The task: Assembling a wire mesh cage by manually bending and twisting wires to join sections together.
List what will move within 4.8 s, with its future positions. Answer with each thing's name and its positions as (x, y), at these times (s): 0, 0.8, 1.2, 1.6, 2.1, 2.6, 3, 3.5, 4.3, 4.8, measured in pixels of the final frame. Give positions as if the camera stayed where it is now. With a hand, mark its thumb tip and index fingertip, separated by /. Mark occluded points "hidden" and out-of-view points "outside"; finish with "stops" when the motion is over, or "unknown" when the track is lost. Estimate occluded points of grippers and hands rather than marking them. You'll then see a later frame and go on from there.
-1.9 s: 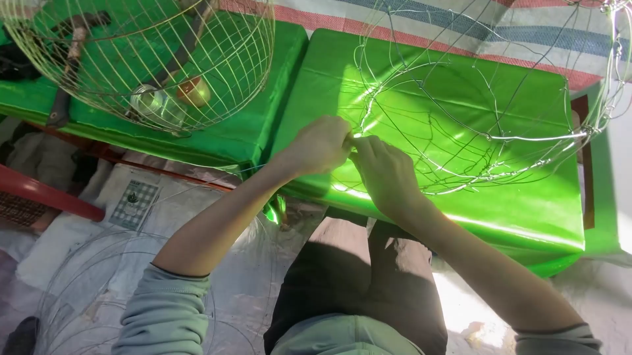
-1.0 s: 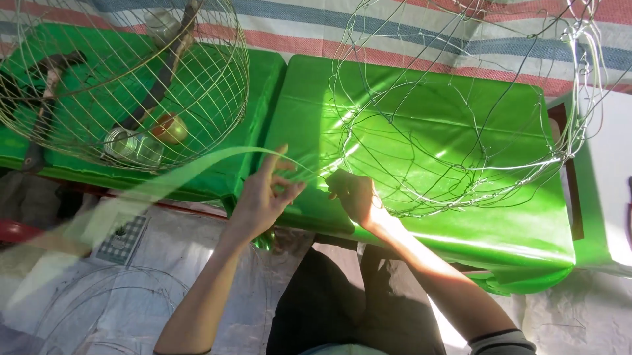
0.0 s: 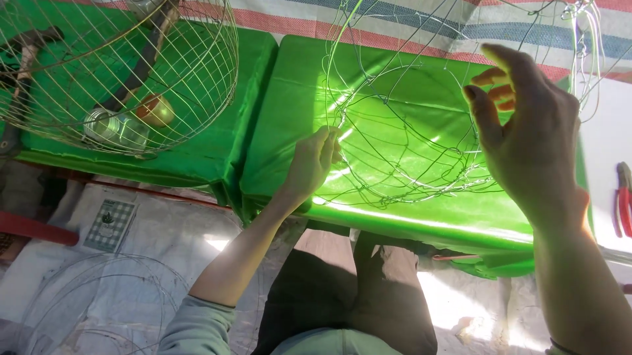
unfinished silver wire mesh cage: (456, 84) (450, 79) (453, 80) (449, 84) (450, 72) (450, 72) (451, 73) (453, 70) (453, 65) (455, 64)
long thin wire strand: (338, 37) (357, 39) (310, 54) (392, 49) (422, 58) (476, 38) (481, 34) (483, 33) (483, 25) (486, 12)
left hand: (335, 138)/(342, 135) (347, 133)/(352, 134) (341, 125)/(349, 128) (357, 131)/(364, 134) (365, 139)/(371, 134) (351, 115)/(350, 118) (417, 89)/(414, 54) (415, 97)/(405, 92) (417, 95)/(403, 98) (415, 93)/(396, 96)
right hand: (467, 88)/(484, 50) outside/(482, 6) outside/(477, 13) (457, 36)/(444, 24) (423, 72)/(424, 58) (404, 92)/(405, 105) (404, 96)/(410, 116) (406, 104)/(403, 104) (403, 105)/(407, 100) (424, 113)/(420, 106)

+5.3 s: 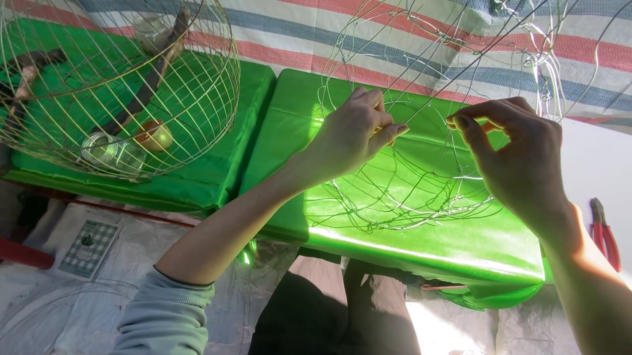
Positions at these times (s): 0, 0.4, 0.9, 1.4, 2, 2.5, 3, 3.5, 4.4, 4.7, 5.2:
unfinished silver wire mesh cage: (440, 108) (444, 105) (442, 103) (442, 104) (442, 105) (439, 107) (439, 114) (445, 118) (452, 117) (443, 115) (446, 110)
long thin wire strand: (469, 67) (469, 59) (449, 55) (441, 63) (440, 66) (450, 60) (449, 61) (443, 71) (444, 72) (446, 66) (440, 60)
left hand: (404, 131)/(386, 138) (402, 131)/(389, 134) (399, 127)/(386, 136) (402, 126)/(388, 139) (401, 124)/(377, 143) (405, 122)/(376, 145) (404, 116)/(373, 142) (411, 113)/(380, 138) (405, 127)/(382, 147) (405, 128)/(383, 146) (402, 125)/(387, 137)
right hand: (460, 119)/(454, 117) (523, 31)/(516, 19) (496, 8)/outside (491, 2)/outside (496, 6)/outside (463, 85)/(460, 67) (503, 78)/(488, 76) (497, 157)/(483, 150) (564, 114)/(599, 89) (542, 125)/(556, 110) (570, 111)/(583, 91)

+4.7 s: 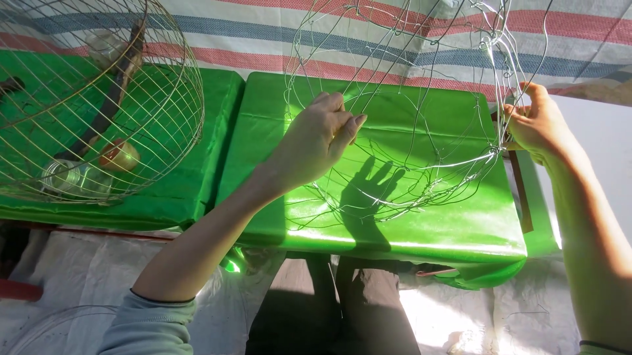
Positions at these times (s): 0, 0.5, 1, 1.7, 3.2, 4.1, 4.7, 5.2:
unfinished silver wire mesh cage: (405, 105) (407, 100) (384, 70) (376, 69) (368, 88) (369, 105) (367, 98) (372, 95)
long thin wire strand: (393, 57) (384, 51) (368, 37) (381, 32) (368, 57) hidden hidden hidden
red-handled pliers: hidden hidden hidden hidden hidden (348, 237) (498, 229) (589, 224)
left hand: (361, 123)/(343, 144) (356, 121)/(344, 134) (346, 106)/(331, 124) (356, 99)/(340, 123) (357, 94)/(339, 122) (363, 94)/(345, 112) stops
right hand: (504, 105)/(517, 87) (530, 88)/(540, 66) (505, 51)/(503, 24) (503, 93)/(516, 66) unknown

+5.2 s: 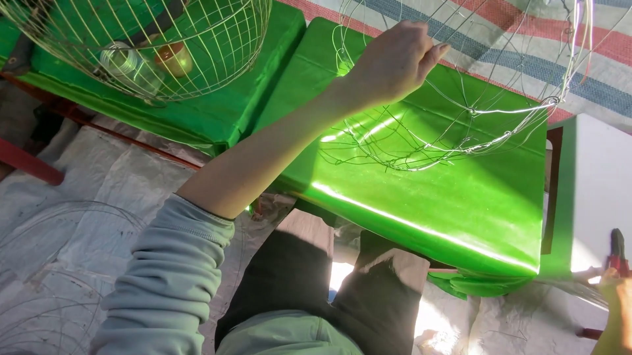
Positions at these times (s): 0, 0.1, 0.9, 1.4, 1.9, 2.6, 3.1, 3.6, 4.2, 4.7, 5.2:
unfinished silver wire mesh cage: (456, 55) (455, 58) (456, 36) (461, 46) (458, 37) (454, 35) (452, 37) (445, 41) (448, 38) (443, 40) (445, 44)
long thin wire strand: hidden hidden (493, 4) (484, 35) (537, 43) (545, 47) (551, 51) (534, 22) outside (464, 54) (435, 60)
left hand: (447, 49)/(414, 69) (446, 48)/(417, 64) (441, 53)/(418, 74) (411, 60)/(417, 52) (380, 117)/(381, 104) (376, 115)/(385, 115) (379, 115)/(383, 117) (376, 115)/(381, 116) (383, 104)/(388, 105) (376, 111)/(381, 111) (378, 110)/(382, 111)
right hand: (624, 232)/(630, 226) (622, 237)/(629, 234) (395, 106)/(388, 110) (397, 106)/(390, 111) (394, 105)/(387, 98) (389, 119)/(389, 92) (531, 190)/(521, 168) unknown

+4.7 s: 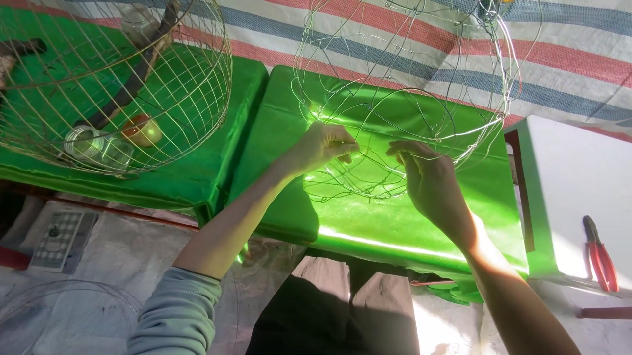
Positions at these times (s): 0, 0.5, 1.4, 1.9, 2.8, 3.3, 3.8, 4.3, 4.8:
unfinished silver wire mesh cage: (403, 81) (406, 84) (403, 82) (403, 84) (409, 83) (419, 79) (419, 78) (415, 81) (411, 82)
long thin wire strand: (425, 93) (399, 99) (402, 102) (407, 104) (432, 76) (444, 60) (418, 54) (419, 50) (408, 59)
left hand: (355, 150)/(359, 150) (356, 150)/(360, 149) (354, 148)/(358, 149) (355, 147)/(359, 150) (362, 133)/(366, 139) (372, 122)/(370, 138) (373, 115)/(370, 133) (368, 114)/(365, 131) (360, 119)/(356, 133)
right hand: (404, 156)/(391, 151) (379, 159)/(366, 154) (438, 152)/(432, 119) (454, 146)/(437, 124) (477, 122)/(464, 98) (481, 115)/(474, 93) (424, 132)/(439, 100) (424, 127)/(444, 87) (374, 145)/(431, 82)

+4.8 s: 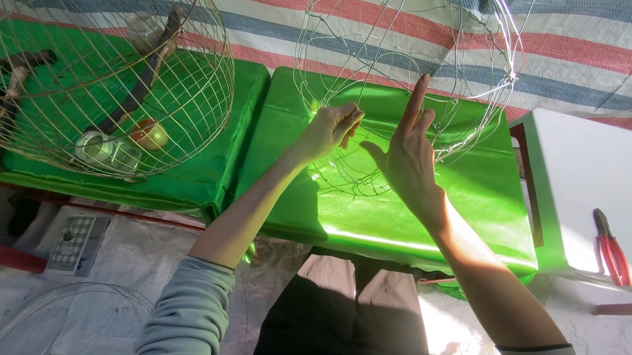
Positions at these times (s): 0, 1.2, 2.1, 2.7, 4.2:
unfinished silver wire mesh cage: (407, 77) (407, 84) (419, 70) (423, 81) (415, 94)
long thin wire strand: (403, 54) (395, 95) (425, 88) (442, 123) (342, 217)
left hand: (357, 116)/(354, 130) (353, 132)/(351, 145) (383, 105)/(380, 124) (386, 113)/(381, 128) (376, 144)/(364, 151)
right hand: (372, 141)/(425, 76) (384, 174)/(409, 126) (391, 165)/(384, 172) (387, 242)/(382, 253) (308, 298)/(313, 312)

